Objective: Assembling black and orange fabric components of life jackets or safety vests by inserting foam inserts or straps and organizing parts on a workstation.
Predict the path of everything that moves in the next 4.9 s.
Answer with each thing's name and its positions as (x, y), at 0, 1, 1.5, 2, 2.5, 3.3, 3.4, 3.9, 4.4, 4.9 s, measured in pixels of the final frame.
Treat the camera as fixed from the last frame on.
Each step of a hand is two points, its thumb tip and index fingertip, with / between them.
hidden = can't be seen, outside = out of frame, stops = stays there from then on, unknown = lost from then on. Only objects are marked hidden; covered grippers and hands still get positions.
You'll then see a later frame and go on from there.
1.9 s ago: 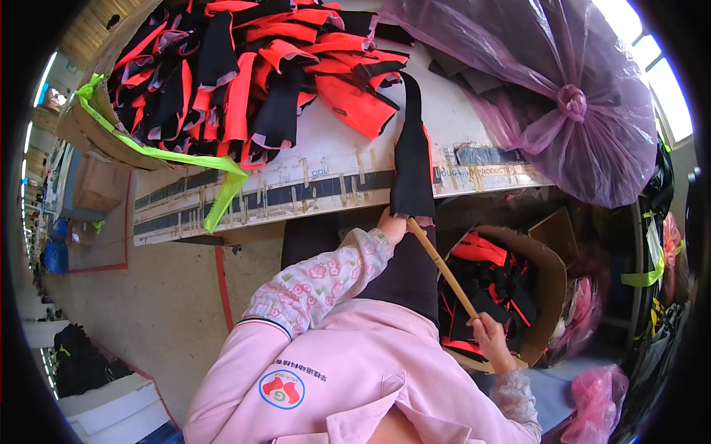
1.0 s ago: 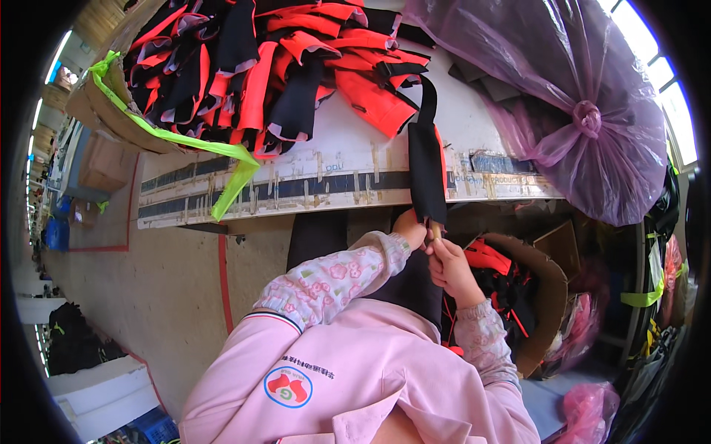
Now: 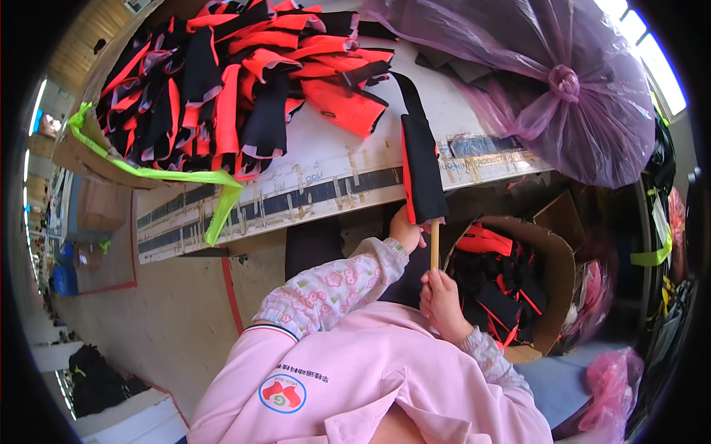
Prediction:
wooden stick: (434, 244) (457, 213) (481, 122) (467, 117) stops
black and orange fabric pouch with strap: (422, 169) (400, 148) (399, 151) (405, 156) (403, 147) (422, 165) (420, 164) (403, 164) stops
dark gray foam insert: hidden (473, 70) (473, 70) (484, 82) (475, 186) (414, 215) hidden hidden hidden hidden
left hand: (426, 214)/(434, 214) (401, 186)/(408, 188) (400, 186)/(408, 189) (406, 197)/(414, 197) (405, 185)/(415, 188) (424, 209)/(430, 202) (422, 212)/(427, 207) (415, 209)/(421, 206) (409, 203)/(411, 195) (408, 203)/(412, 201)
right hand: (436, 270)/(428, 282) (487, 242)/(493, 238) (517, 166)/(523, 161) (483, 78)/(483, 89) (522, 230)/(523, 214) (428, 224)/(426, 214) (425, 224)/(423, 219) (417, 241)/(414, 242) (405, 208)/(406, 215) (428, 199)/(420, 177)

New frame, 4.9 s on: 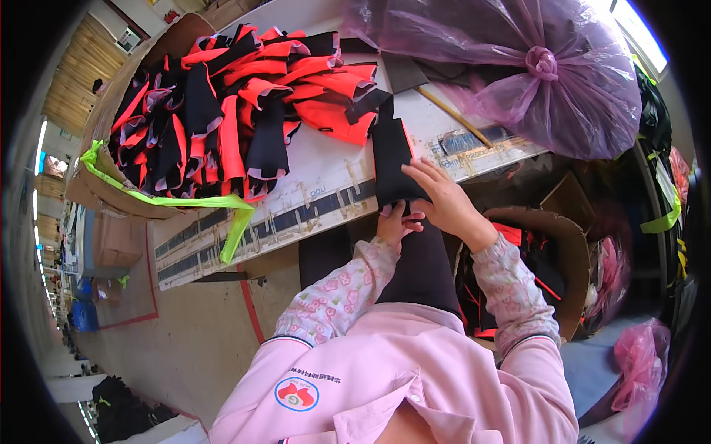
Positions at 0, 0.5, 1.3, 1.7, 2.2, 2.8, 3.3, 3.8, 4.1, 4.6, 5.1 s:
black and orange fabric pouch with strap: (396, 163) (386, 166) (392, 159) (404, 171) (413, 170) (437, 197) (439, 202) (591, 265) (554, 288) hidden hidden
black and orange fabric pouch with strap: (333, 120) (333, 120) (333, 120) (333, 120) (333, 120) (333, 120) (333, 120) (333, 120) (326, 134) (374, 182) (362, 180)
left hand: (405, 204)/(408, 202) (396, 214)/(404, 210) (411, 207)/(418, 208) (414, 208)/(417, 206) (423, 207)/(430, 221) (394, 164)/(413, 157) (395, 163)/(418, 163) (365, 137)/(329, 115) (341, 157)/(322, 140) (389, 229)/(392, 212) (366, 218)/(382, 222)
right hand: (419, 196)/(407, 177) (408, 213)/(393, 196) (394, 190)/(387, 162) (380, 136)/(388, 113) (435, 220)/(426, 207) (466, 238)/(468, 220) (465, 239)/(468, 219) (616, 286)/(617, 274) (577, 269)/(579, 260) (411, 213)/(398, 196) (391, 218)/(386, 204)

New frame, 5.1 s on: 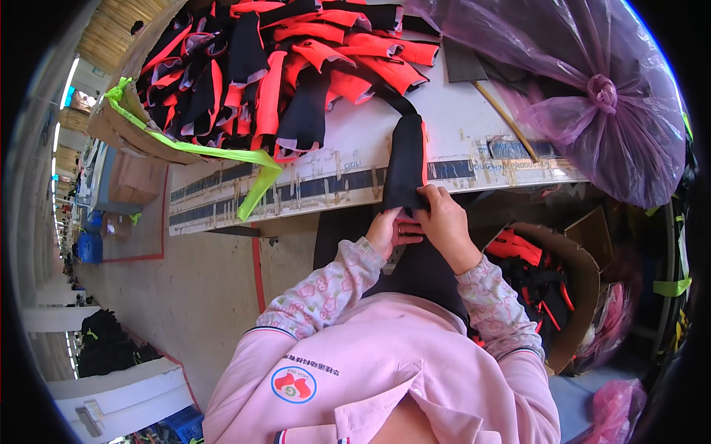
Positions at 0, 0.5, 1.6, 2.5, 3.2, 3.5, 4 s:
wooden stick: (507, 120) (507, 120) (507, 120) (507, 120) (499, 110) (491, 119) (452, 243)
black and orange fabric pouch with strap: (407, 163) (404, 165) (405, 160) (419, 172) (408, 160) stops
left hand: (401, 203)/(416, 210) (398, 202)/(415, 209) (411, 200)/(421, 201) (413, 208)/(421, 205) (418, 202)/(426, 206) stops
right hand: (426, 209)/(425, 193) (430, 215)/(428, 194) (437, 206)/(430, 188) (396, 162)/(415, 127) (519, 138)/(519, 129) (519, 154)/(520, 151) (492, 302)/(485, 301)

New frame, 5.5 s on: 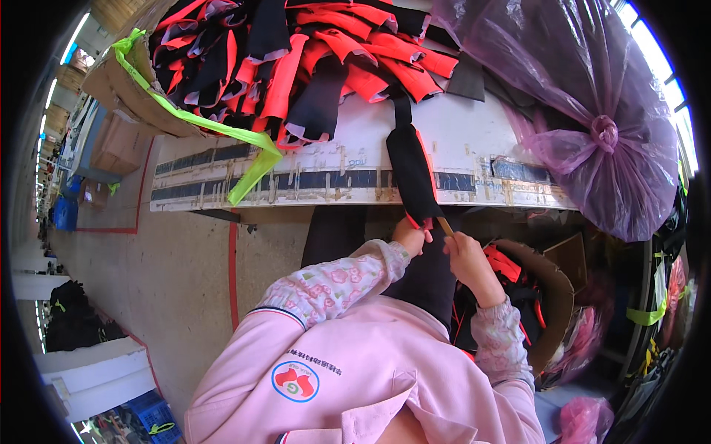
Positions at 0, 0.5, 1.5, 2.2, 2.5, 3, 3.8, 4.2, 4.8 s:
wooden stick: (444, 225) (431, 233) (439, 230) (446, 263) (436, 269) (441, 236) (434, 218) (514, 197) (518, 174)
black and orange fabric pouch with strap: (412, 174) (409, 174) (429, 173) (425, 171) (422, 170) (420, 177) (398, 158) (401, 156) (409, 159)
left hand: (424, 224)/(429, 229) (419, 223)/(426, 222) (425, 215)/(435, 221) (424, 206)/(430, 219) (421, 209)/(428, 216) (421, 228)/(425, 229) (409, 201)/(418, 208) (409, 194)/(420, 202) (418, 201)/(428, 205)
right hand: (449, 240)/(450, 248) (439, 246)/(433, 260) (435, 240)/(427, 252) (449, 306)/(448, 314) (447, 314)/(446, 320) (443, 255)/(436, 269) (445, 236)/(437, 248) (537, 257)/(528, 258) (498, 115)/(487, 89)

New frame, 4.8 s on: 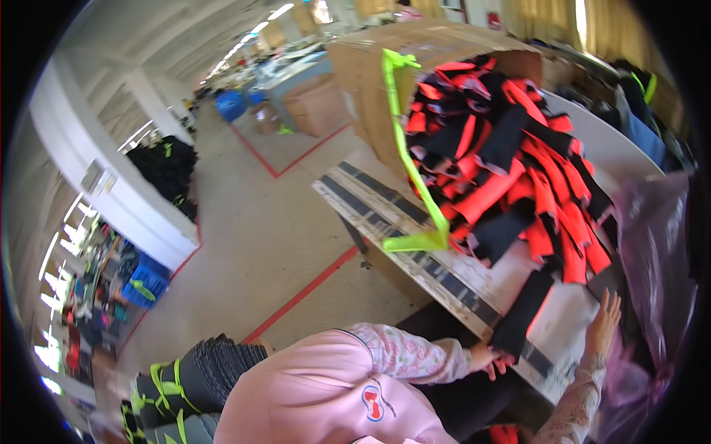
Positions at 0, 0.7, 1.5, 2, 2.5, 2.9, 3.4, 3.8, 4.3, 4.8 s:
wooden stick: (584, 375) (601, 354) stops
black and orange fabric pouch with strap: (523, 314) (523, 311) (524, 311) (529, 322) (525, 326) (525, 323) (529, 322) (523, 329) (531, 329) (529, 327)
dark gray foam insert: (605, 283) (593, 309) (521, 401) (510, 383) (495, 368) hidden hidden hidden hidden hidden
left hand: (505, 350)/(509, 358) (510, 346)/(513, 348) (511, 348)/(519, 350) (513, 354)/(520, 359) (502, 359)/(511, 354) (498, 367)/(504, 366) (500, 364)/(503, 364) (498, 366)/(506, 367) (505, 356)/(512, 356) (505, 359)/(509, 364)
right hand: (605, 317)/(612, 291) (597, 342)/(604, 331) (529, 434)/(538, 415) (514, 401)/(525, 383) (497, 376)/(506, 364) (494, 370)/(494, 373) (495, 362)/(493, 366) (499, 356)/(501, 357) (495, 350)/(494, 356) (497, 359)/(498, 366)

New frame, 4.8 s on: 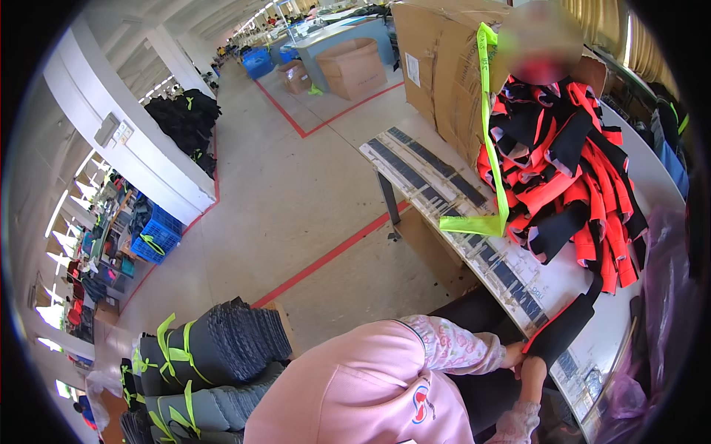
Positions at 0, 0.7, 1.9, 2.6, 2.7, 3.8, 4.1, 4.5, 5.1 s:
black and orange fabric pouch with strap: (560, 331) (557, 322) (554, 341) (569, 356) (557, 365) outside outside hidden hidden
black and orange fabric pouch with strap: (557, 232) (557, 232) (557, 232) (557, 232) (557, 232) (557, 232) (548, 230) (562, 326) (547, 375)
left hand: (532, 358)/(535, 364) (530, 356)/(534, 350) (528, 360)/(524, 363) (557, 330)/(557, 346) (573, 322)/(579, 338) (551, 259)/(554, 242) (524, 238)/(529, 221) (524, 349)/(539, 341) (511, 378)/(519, 377)
right hand: (526, 358)/(525, 364) (530, 363)/(541, 343) (557, 316)/(580, 301) (559, 395)/(564, 386) (539, 407)/(546, 394) unknown

